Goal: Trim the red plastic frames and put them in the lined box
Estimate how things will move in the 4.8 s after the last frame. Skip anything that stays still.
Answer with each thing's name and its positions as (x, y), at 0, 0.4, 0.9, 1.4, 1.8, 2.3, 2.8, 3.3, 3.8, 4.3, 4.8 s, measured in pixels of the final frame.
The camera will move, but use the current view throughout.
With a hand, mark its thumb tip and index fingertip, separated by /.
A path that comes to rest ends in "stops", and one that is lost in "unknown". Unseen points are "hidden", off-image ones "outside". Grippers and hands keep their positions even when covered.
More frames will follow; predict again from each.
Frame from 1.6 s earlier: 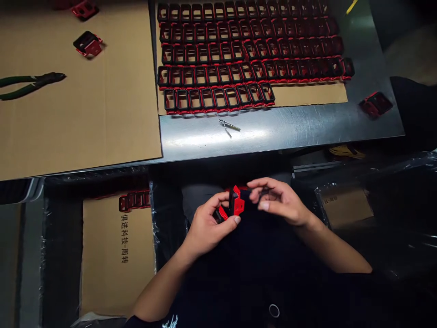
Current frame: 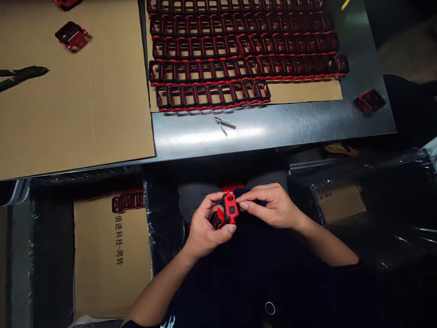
red and black plastic frame: (231, 207) (230, 206) (229, 207) (229, 208) (231, 207) (236, 208) (230, 207) (226, 212) (228, 216) (230, 220) (230, 221)
red and black plastic frame: (218, 219) (217, 217) (216, 219) (217, 221) (217, 222) (220, 220) (219, 229) (215, 223) (219, 228) (220, 231) (220, 233)
left hand: (238, 225)/(226, 197) (237, 224)/(227, 197) (233, 221)/(221, 195) (232, 219)/(222, 194) (229, 216)/(211, 206) (245, 231)/(207, 186) (226, 223)/(235, 191) (233, 225)/(215, 204) (233, 225)/(222, 216) (235, 227)/(226, 216) (235, 229)/(228, 219)
right hand: (240, 208)/(234, 208) (237, 217)/(230, 215) (248, 207)/(238, 198) (237, 223)/(227, 207) (232, 219)/(225, 207) (243, 211)/(230, 208) (237, 209)/(227, 210) (236, 217)/(232, 211) (234, 214)/(227, 215) (233, 214)/(229, 219) (234, 218)/(229, 223)

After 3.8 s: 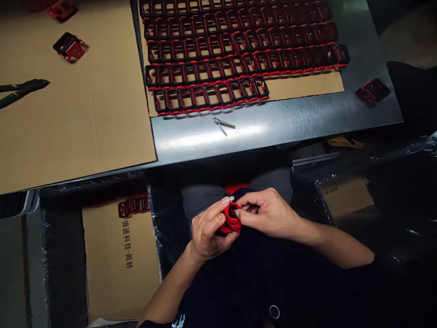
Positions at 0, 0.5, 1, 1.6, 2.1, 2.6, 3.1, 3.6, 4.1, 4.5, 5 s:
red and black plastic frame: (232, 217) (234, 220) (235, 222) (233, 223) (229, 215) (230, 213) (222, 216) (240, 218) (240, 218) (240, 220) (224, 220)
red and black plastic frame: (223, 229) (225, 232) (225, 235) (222, 235) (218, 226) (219, 223) (209, 230) (226, 227) (227, 228) (227, 229) (214, 230)
small metal nail clipper: (223, 125) (223, 125) (223, 125) (223, 125) (223, 125) (223, 125) (244, 150) (255, 221) (255, 222) (255, 227) (256, 146)
left hand: (238, 225)/(226, 217) (240, 227)/(230, 217) (240, 229)/(232, 220) (239, 232)/(226, 219) (242, 230)/(218, 207) (240, 229)/(220, 202) (229, 229)/(209, 200) (242, 229)/(234, 199) (243, 231)/(235, 201) (244, 232)/(235, 202) (235, 238)/(210, 207)
right hand: (238, 214)/(232, 216) (237, 214)/(234, 219) (239, 218)/(234, 223) (241, 213)/(236, 217) (242, 219)/(230, 213) (237, 222)/(230, 220) (243, 155)/(239, 148) (258, 230)/(253, 231) (259, 235)/(254, 234) (258, 237)/(252, 235) (253, 153)/(254, 148)

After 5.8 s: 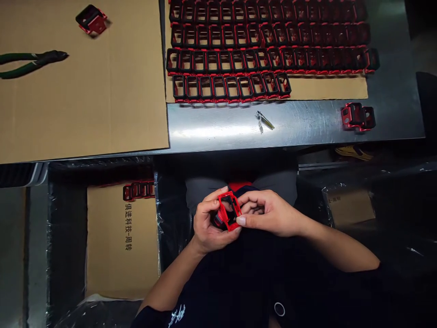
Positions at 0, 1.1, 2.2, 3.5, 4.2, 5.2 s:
red and black plastic frame: (230, 210) (234, 202) (240, 201) (188, 191) (119, 198) (119, 191)
red and black plastic frame: (218, 219) (224, 212) (228, 212) (176, 204) hidden (226, 191)
left hand: (241, 225)/(221, 204) (247, 219)/(227, 197) (250, 215)/(234, 198) (180, 202)/(171, 191) (127, 201)/(118, 200) (221, 174)/(228, 176)
right hand: (235, 227)/(232, 214) (243, 209)/(235, 201) (250, 201)/(235, 202) (229, 209)/(219, 193) (243, 195)/(236, 193) (226, 210)/(228, 192)

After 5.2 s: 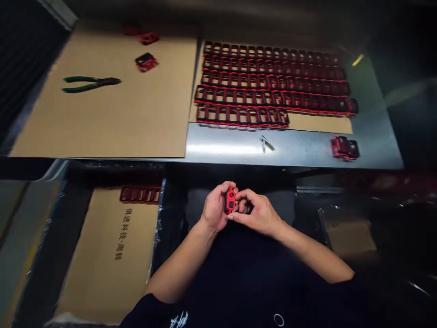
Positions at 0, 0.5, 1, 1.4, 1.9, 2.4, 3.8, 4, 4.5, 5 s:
red and black plastic frame: (231, 200) (245, 207) (245, 210) (244, 211) (245, 212) (245, 214) (243, 206) (244, 206) (244, 208) (250, 206)
left hand: (228, 184)/(234, 187) (237, 201)/(246, 187) (244, 228)/(247, 188) (245, 223)/(247, 191) (233, 213)/(247, 191) (244, 234)/(247, 191) (250, 224)/(241, 188) (250, 223)/(242, 187) (248, 220)/(242, 186) (250, 220)/(233, 192)
right hand: (229, 218)/(233, 202) (244, 225)/(247, 207) (244, 231)/(246, 210) (245, 230)/(246, 212) (245, 230)/(248, 213) (259, 209)/(250, 204) (250, 223)/(245, 223) (249, 222)/(245, 223) (249, 220)/(245, 220) (245, 217)/(243, 204)

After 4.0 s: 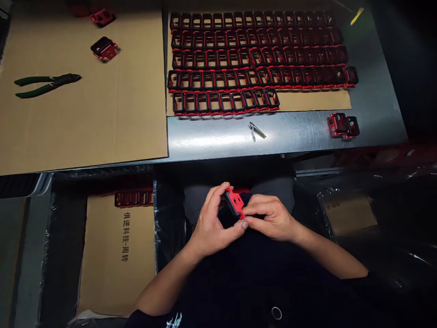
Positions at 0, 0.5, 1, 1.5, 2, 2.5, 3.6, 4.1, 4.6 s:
red and black plastic frame: (235, 203) (235, 205) (240, 203) (240, 207) (239, 217) (238, 206) (227, 212) (227, 213) (231, 205)
left hand: (243, 219)/(231, 183) (241, 216)/(229, 183) (243, 215)/(217, 193) (238, 214)/(216, 220) (245, 227)/(212, 204) (246, 222)/(213, 179) (238, 230)/(216, 192) (240, 228)/(218, 192) (236, 215)/(224, 189)
right hand: (241, 219)/(237, 220) (242, 216)/(238, 217) (235, 215)/(233, 201) (242, 218)/(234, 210) (244, 215)/(235, 211) (245, 209)/(235, 206) (232, 214)/(227, 209) (233, 213)/(228, 209) (234, 216)/(231, 198)

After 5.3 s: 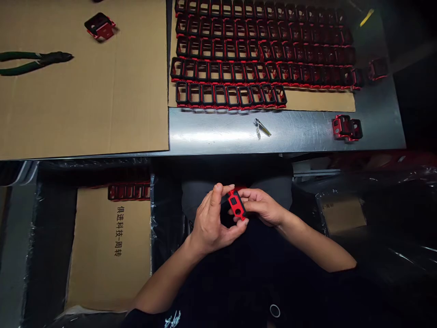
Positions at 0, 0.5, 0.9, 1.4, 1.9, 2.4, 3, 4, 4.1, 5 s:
red and black plastic frame: (236, 205) (232, 203) (233, 203) (224, 200) (214, 205) (237, 213) (237, 210) (239, 214) (238, 215) (218, 211)
small metal nail clipper: (262, 128) (262, 128) (262, 128) (262, 128) (264, 149) (251, 217) (252, 216) (252, 223) (252, 224) (257, 128)
left hand: (244, 215)/(220, 184) (242, 213)/(216, 183) (241, 212)/(214, 181) (232, 211)/(219, 185) (226, 227)/(211, 190) (240, 232)/(228, 196) (241, 231)/(230, 194) (242, 237)/(232, 197) (243, 236)/(232, 198) (228, 232)/(211, 194)
right hand: (236, 209)/(232, 205) (232, 207)/(228, 205) (232, 206)/(228, 205) (248, 161)/(251, 149) (266, 155)/(265, 146) (252, 229)/(248, 227) (251, 228)/(248, 226) (254, 233)/(248, 233) (253, 233)/(247, 234) (248, 189)/(244, 191)

